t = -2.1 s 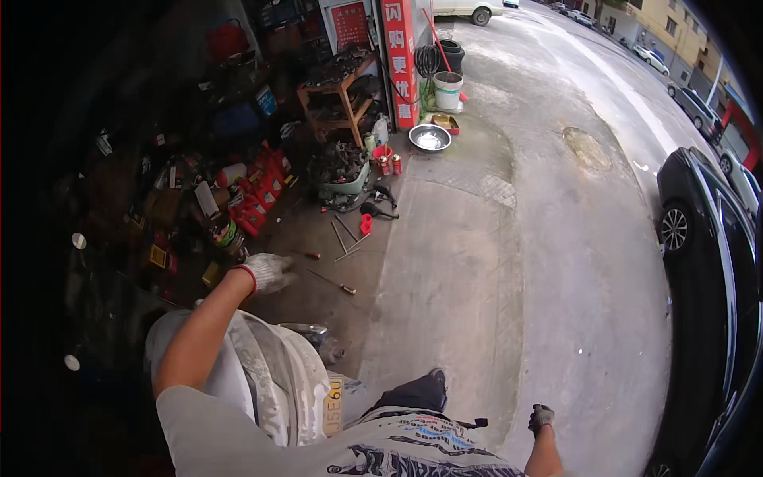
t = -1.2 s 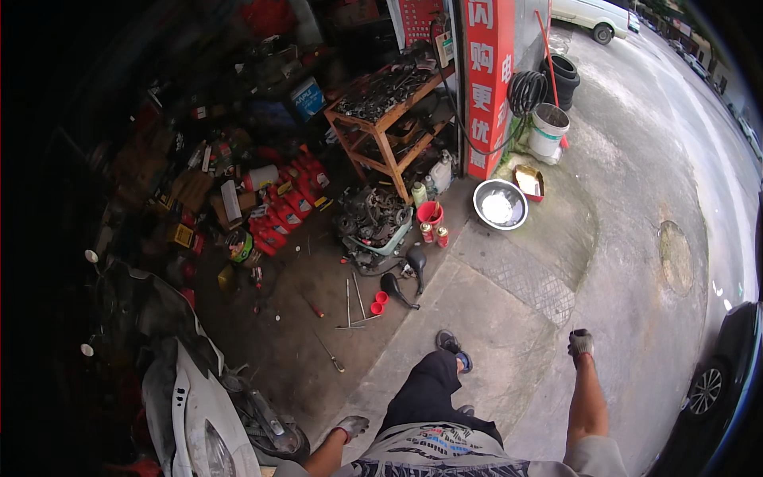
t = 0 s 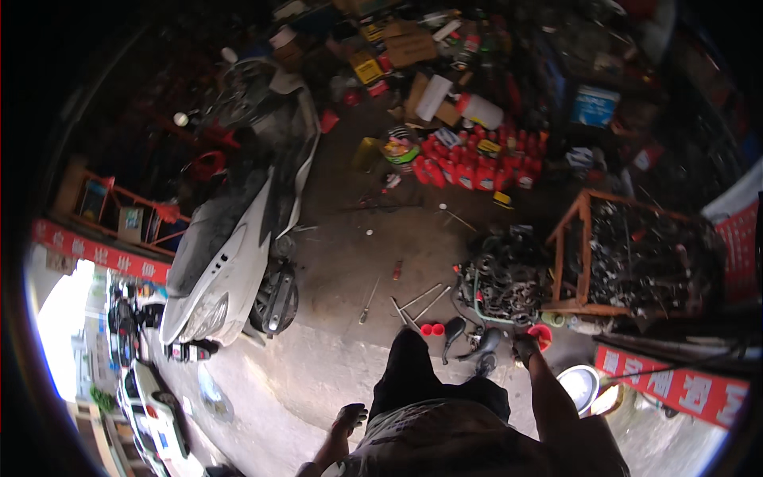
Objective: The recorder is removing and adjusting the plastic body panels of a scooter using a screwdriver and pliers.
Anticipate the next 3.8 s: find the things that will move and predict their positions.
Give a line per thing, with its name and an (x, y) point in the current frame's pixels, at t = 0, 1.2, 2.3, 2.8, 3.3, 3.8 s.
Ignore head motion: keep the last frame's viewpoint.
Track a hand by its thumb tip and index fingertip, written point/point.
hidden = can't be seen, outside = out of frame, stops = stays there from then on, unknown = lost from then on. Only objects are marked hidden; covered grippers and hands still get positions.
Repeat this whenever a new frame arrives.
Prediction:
left hand: (363, 404)/(367, 406) (415, 134)/(419, 139) (544, 42)/(544, 43) (529, 41)/(531, 43) (528, 34)/(526, 33) (535, 40)/(523, 38)
right hand: (512, 336)/(513, 342) (482, 121)/(484, 119) (571, 27)/(586, 19) stops

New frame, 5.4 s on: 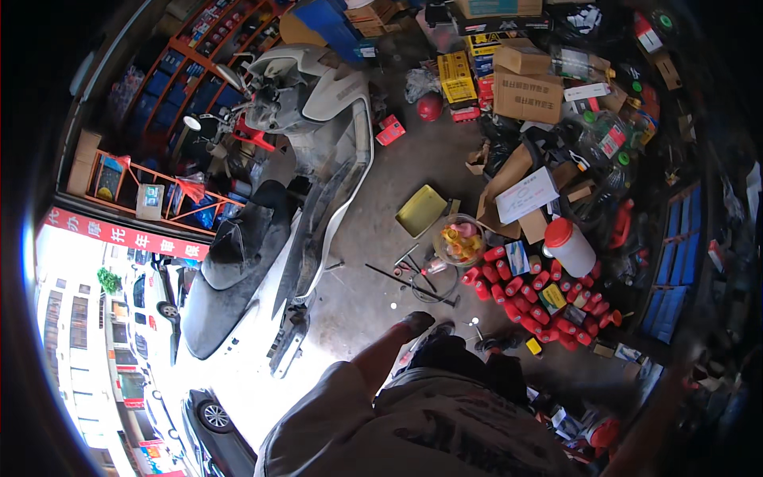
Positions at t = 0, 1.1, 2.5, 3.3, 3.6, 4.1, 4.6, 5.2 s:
left hand: (428, 327)/(434, 320) (419, 294)/(426, 293) (499, 457)/(512, 447) outside/(516, 470) outside outside outside outside
right hand: (666, 333)/(682, 328) (428, 437)/(427, 437) outside outside (531, 476)/outside (539, 471)/(546, 469) outside outside

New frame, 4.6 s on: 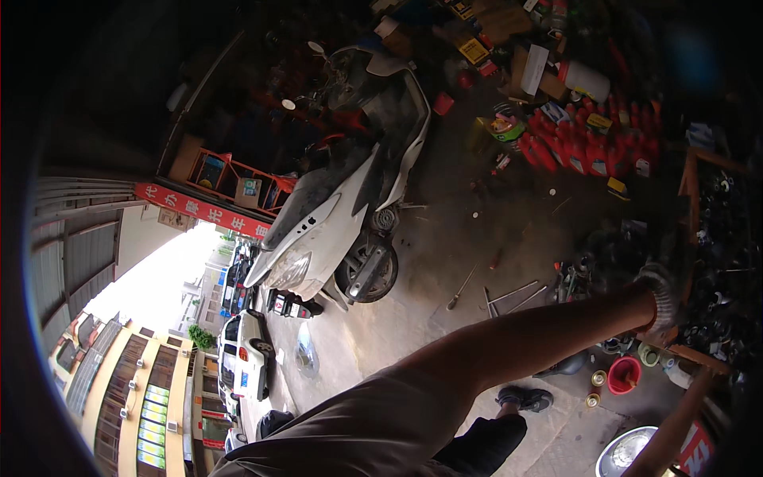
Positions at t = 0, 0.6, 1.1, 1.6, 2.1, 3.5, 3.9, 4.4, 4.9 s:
red-handled cutting pliers: hidden (483, 414) (336, 359) (327, 350) (304, 336) (349, 247) (330, 239) (348, 183) (348, 160)
left hand: (680, 306)/(687, 240) (491, 394)/(500, 390) (328, 363)/(338, 362) (331, 357)/(335, 350) (312, 363)/(317, 365) (317, 261)/(318, 261) (328, 206)/(329, 208) (339, 178)/(340, 179) (356, 168)/(355, 169)
right hand: (714, 347)/(720, 343) (489, 428)/(484, 429) (341, 364)/(346, 366) (319, 351)/(322, 355) (301, 339)/(304, 341) (345, 251)/(348, 252) (328, 240)/(327, 245) (346, 183)/(346, 187) (348, 160)/(347, 162)

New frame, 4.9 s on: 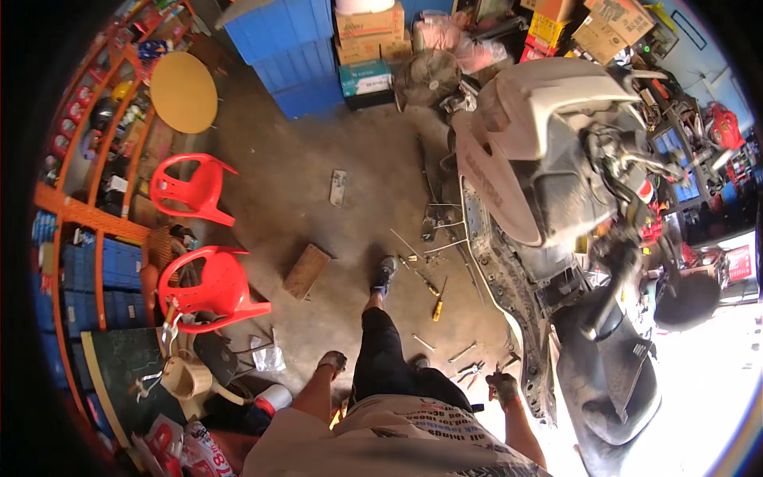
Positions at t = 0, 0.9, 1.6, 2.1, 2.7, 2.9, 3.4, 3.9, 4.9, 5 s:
red-handled cutting pliers: (495, 378) (436, 319) (433, 288) (459, 270) (467, 256) (469, 252) (469, 249) (470, 251) (471, 234) (471, 233)
white zip tie: (446, 247) (446, 247) (446, 247) (446, 247) (450, 248) (467, 243) (466, 242) (466, 243) (427, 247) hidden
left hand: (345, 360)/(347, 365) (299, 271)/(291, 265) (341, 255)/(342, 243) (390, 221)/(387, 216) (464, 245)/(464, 244) (466, 243)/(466, 243) (465, 242)/(466, 243) (465, 244)/(464, 244) (464, 225)/(464, 227) (465, 225)/(465, 227)
right hand: (487, 377)/(490, 383) (433, 321)/(432, 320) (428, 289)/(427, 291) (454, 270)/(455, 268) (465, 254)/(462, 257) (465, 251)/(465, 251) (462, 250)/(467, 247) (462, 249)/(468, 248) (465, 234)/(467, 236) (468, 235)/(469, 238)

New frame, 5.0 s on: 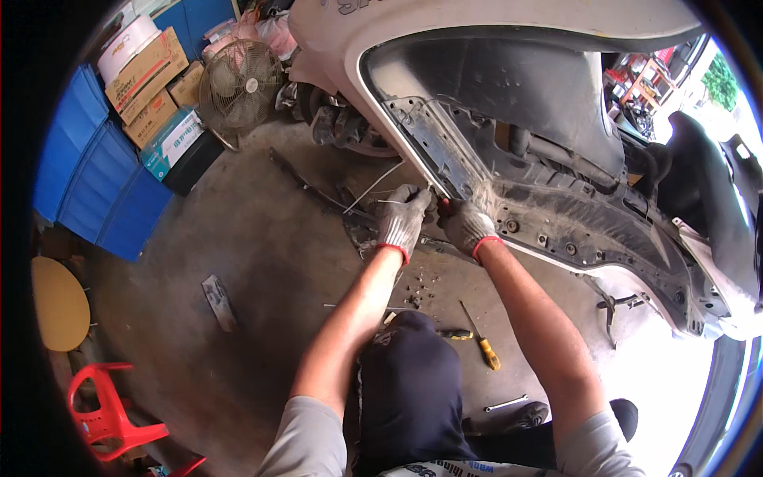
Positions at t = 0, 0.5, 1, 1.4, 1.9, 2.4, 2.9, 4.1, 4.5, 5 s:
red-handled cutting pliers: (444, 203) (454, 195) (451, 194) (454, 198) (435, 210) (441, 188) (433, 185) (431, 193) (450, 240) (450, 218)
white zip tie: (397, 202) (405, 206) (404, 206) (407, 207) hidden hidden hidden hidden (393, 291) (393, 291)
white zip tie: (373, 185) (373, 185) (373, 185) (373, 185) (373, 185) (365, 180) (378, 173) (372, 191) (381, 289) (373, 280)
left hand: (429, 191)/(429, 197) (434, 192)/(437, 193) (436, 191)/(440, 193) (436, 192)/(439, 194) (403, 223)/(406, 215) (405, 163)/(411, 175) (407, 163)/(413, 172) (397, 195)/(397, 204) (383, 295)/(364, 277) (414, 205)/(412, 193)
right hand: (442, 209)/(445, 213) (459, 202)/(465, 202) (456, 204)/(462, 200) (452, 208)/(459, 201) (428, 223)/(433, 228) (435, 193)/(439, 193) (423, 181)/(431, 188) (420, 199)/(425, 209) (440, 246)/(441, 251) (439, 229)/(441, 226)

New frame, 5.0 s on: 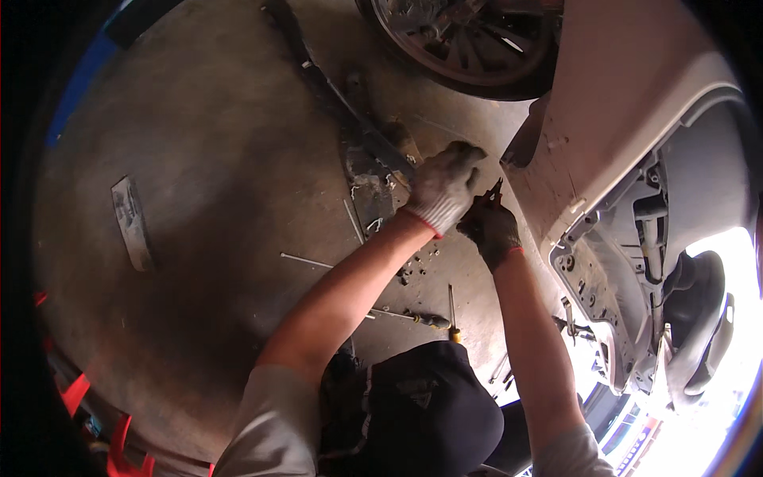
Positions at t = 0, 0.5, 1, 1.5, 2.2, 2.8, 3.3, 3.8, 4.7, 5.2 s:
red-handled cutting pliers: (492, 197) (502, 192) (499, 192) (504, 191) (501, 184) (472, 260) hidden hidden hidden (576, 390)
thin white zip tie: (438, 125) (437, 173) (446, 170) (448, 161) (447, 160) (430, 206) hidden hidden hidden hidden
left hand: (473, 169)/(479, 153) (498, 175)/(494, 181) (495, 181)/(493, 183) (497, 182)/(498, 181) (493, 181)/(495, 178) (458, 247)/(459, 246) (518, 158)/(523, 150) (580, 235)/(534, 173) (506, 264)/(502, 248) (417, 277)/(419, 280)
right hand: (474, 204)/(475, 199) (486, 205)/(485, 200) (485, 202)/(482, 200) (480, 203)/(477, 201) (486, 188)/(492, 192) (457, 266)/(455, 270) (462, 366)/(460, 358) (464, 367)/(460, 357) (498, 379)/(495, 367) (568, 401)/(573, 396)

